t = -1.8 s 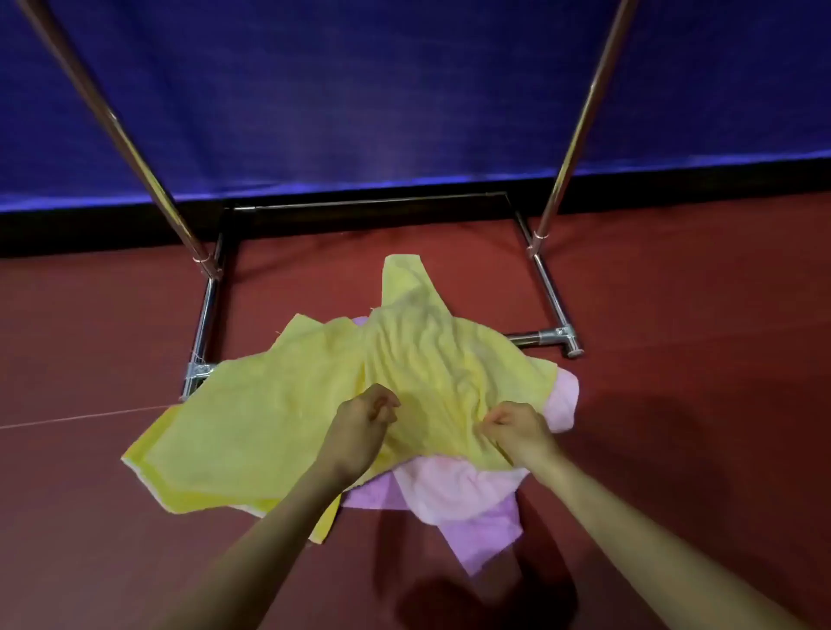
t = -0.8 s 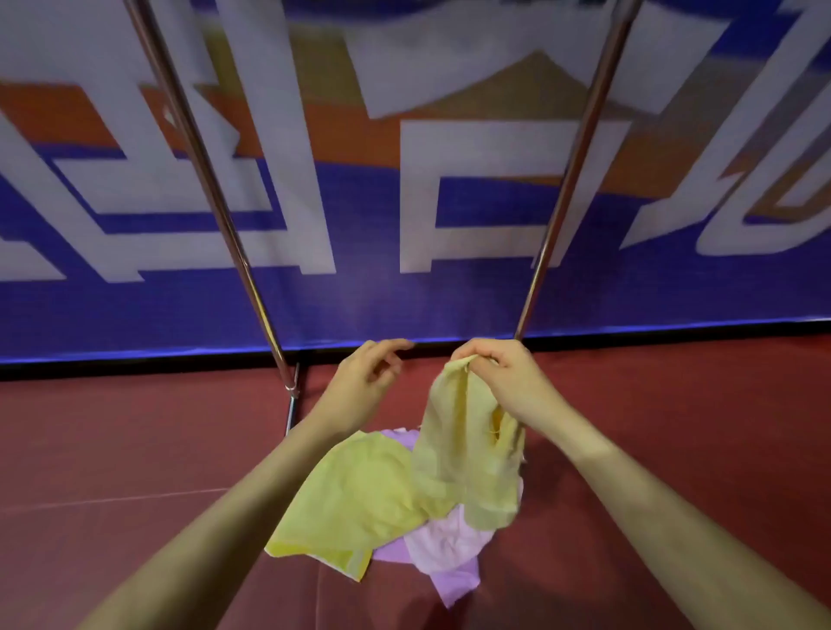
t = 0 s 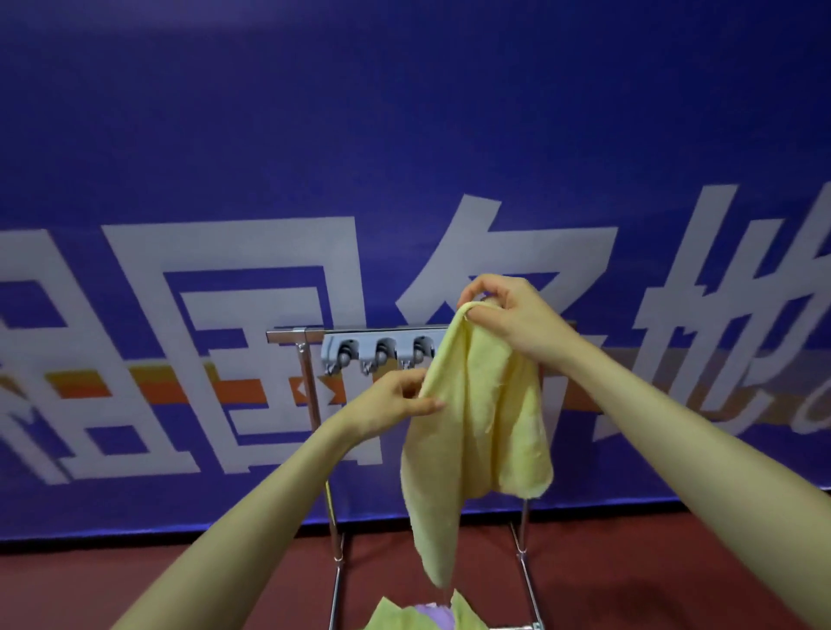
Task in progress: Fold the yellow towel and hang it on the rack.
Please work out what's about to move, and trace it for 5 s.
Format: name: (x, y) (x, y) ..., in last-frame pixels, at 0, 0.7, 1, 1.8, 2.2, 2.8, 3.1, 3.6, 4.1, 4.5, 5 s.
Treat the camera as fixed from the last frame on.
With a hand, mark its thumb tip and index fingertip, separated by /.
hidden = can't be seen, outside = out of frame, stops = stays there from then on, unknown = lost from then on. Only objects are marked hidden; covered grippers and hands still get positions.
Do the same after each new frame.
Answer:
pale yellow towel: (473, 422) (437, 434) (433, 439) (356, 454) (384, 456) (445, 428) (392, 440) (359, 429) (395, 440) (436, 443) (426, 444)
left hand: (445, 403)/(444, 397) (322, 421)/(316, 434) (317, 340)/(324, 353) (398, 284)/(381, 297) (343, 360)/(334, 361) (340, 287)/(361, 293) (403, 257)/(408, 262) (401, 280)/(390, 271) (406, 291)/(394, 286) (376, 340)/(366, 360) (350, 336)/(344, 314)
right hand: (469, 311)/(462, 311) (491, 286)/(488, 291) (487, 320)/(483, 324) (406, 324)/(403, 325) (431, 295)/(423, 301) (504, 289)/(499, 306) (481, 304)/(484, 324) (413, 291)/(409, 280) (421, 294)/(424, 296) (484, 272)/(486, 274) (500, 280)/(503, 285)

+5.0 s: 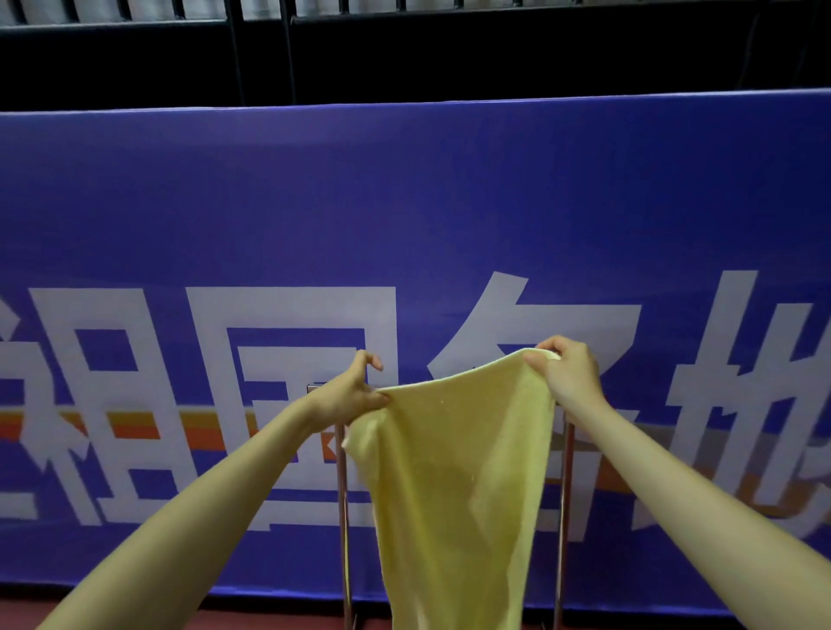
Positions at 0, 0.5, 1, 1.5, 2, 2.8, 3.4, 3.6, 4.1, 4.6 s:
pale yellow towel: (454, 500) (481, 496) (480, 496) (438, 496) (441, 495) (463, 492) (452, 493) (451, 498) (469, 497) (490, 485)
left hand: (390, 392)/(385, 372) (426, 419)/(441, 422) (473, 382)/(461, 392) (465, 349)/(454, 374) (454, 357)/(439, 375) (428, 361)/(410, 362) (427, 356)/(414, 360) (429, 359)/(412, 358) (428, 376)/(406, 369) (435, 380)/(472, 366)
right hand: (526, 349)/(528, 353) (509, 342)/(512, 347) (499, 354)/(498, 357) (488, 375)/(475, 376) (477, 369)/(484, 374) (507, 375)/(521, 361) (500, 371)/(504, 369) (501, 368)/(504, 367) (502, 355)/(507, 349) (505, 332)/(508, 324)

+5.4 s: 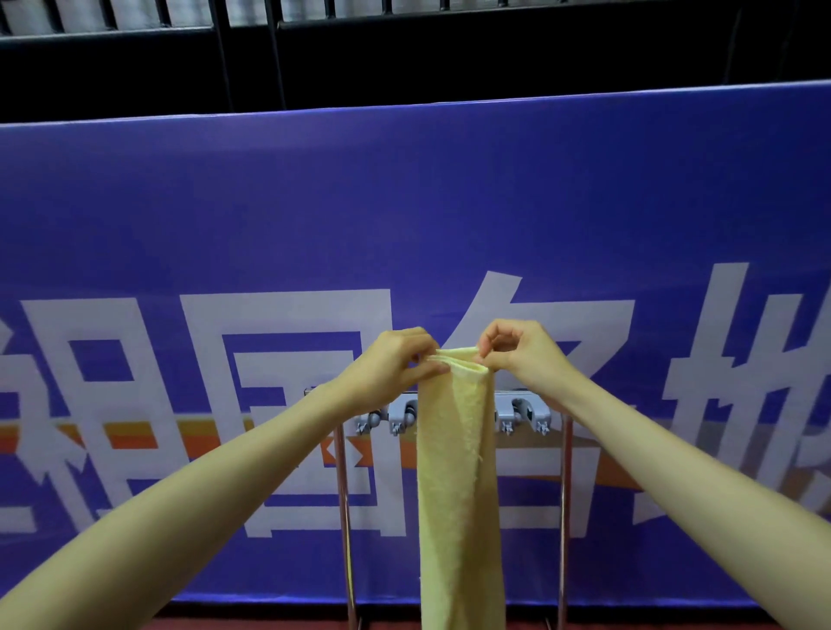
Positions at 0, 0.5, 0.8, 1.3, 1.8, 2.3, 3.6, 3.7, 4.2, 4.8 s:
pale yellow towel: (458, 500) (435, 500) (438, 506) (472, 504) (486, 478) (459, 470) (393, 432) (396, 440) (437, 479) (437, 453)
left hand: (447, 362)/(439, 361) (441, 363)/(423, 364) (445, 364)/(421, 365) (456, 352)/(430, 332) (475, 397)/(472, 388) (474, 411)/(470, 405) (435, 360)/(433, 367) (436, 360)/(438, 367) (441, 375)/(437, 374) (414, 405)/(406, 415)
right hand: (480, 362)/(479, 358) (462, 371)/(459, 369) (465, 364)/(471, 371) (468, 337)/(467, 346) (476, 285)/(477, 292) (472, 268)/(470, 275) (509, 413)/(500, 399) (480, 400)/(470, 387) (449, 393)/(442, 400) (458, 402)/(459, 415)

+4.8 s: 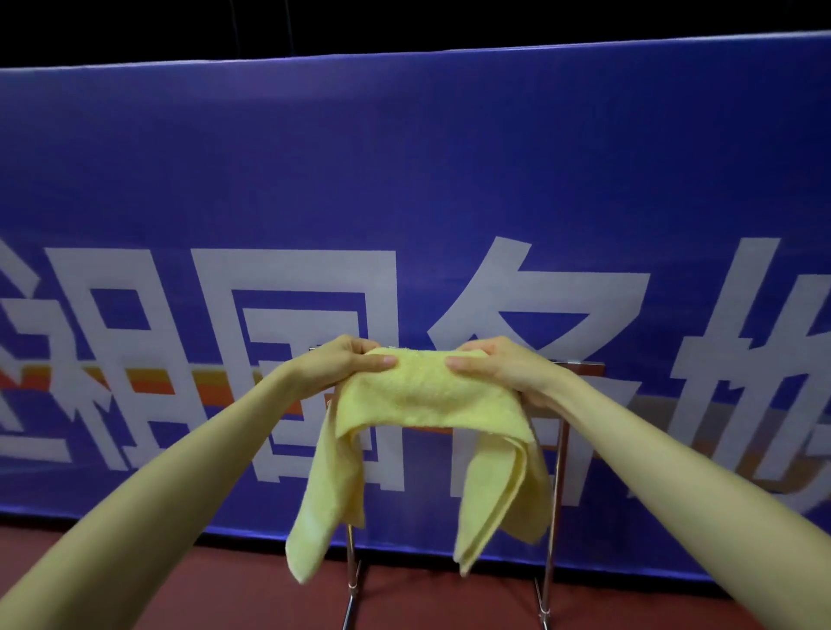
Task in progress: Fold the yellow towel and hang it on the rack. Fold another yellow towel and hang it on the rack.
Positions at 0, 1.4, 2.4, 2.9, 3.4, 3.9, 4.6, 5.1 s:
pale yellow towel: (422, 409) (391, 447) (387, 477) (365, 455) stops
left hand: (398, 360)/(395, 372) (349, 375)/(353, 385) (343, 393)/(352, 392) (341, 386)/(352, 393) (401, 443)/(412, 454) (431, 510)/(441, 515) outside outside
right hand: (444, 361)/(446, 374) (379, 375)/(378, 374) (380, 397)/(370, 383) (414, 396)/(400, 390) (494, 448)/(478, 443) (520, 517)/(508, 509) outside outside

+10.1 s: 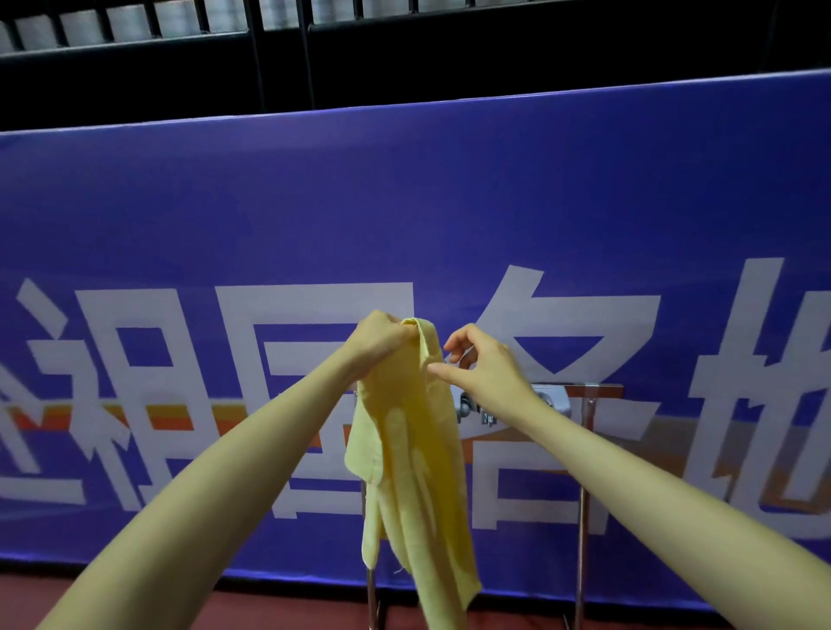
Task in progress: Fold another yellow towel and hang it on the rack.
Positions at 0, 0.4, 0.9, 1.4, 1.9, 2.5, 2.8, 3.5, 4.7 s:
yellow towel with woven stripes: (415, 461) (427, 471) (418, 478) (468, 474) (459, 485) (485, 476) (506, 473) (464, 482) (449, 499)
left hand: (413, 325)/(410, 341) (431, 324)/(423, 340) (420, 368)/(416, 384) (380, 403)/(377, 404) (424, 351)/(424, 351) (437, 368)/(438, 371) (456, 326)/(457, 345) (461, 334)/(463, 352) (404, 384)/(397, 384)
right hand: (428, 362)/(444, 348) (437, 353)/(447, 347) (484, 330)/(488, 336) (513, 308)/(516, 312) (532, 308)/(535, 305) (514, 298)/(518, 297) (521, 313)/(524, 310) (504, 331)/(506, 329) (483, 379)/(496, 391)

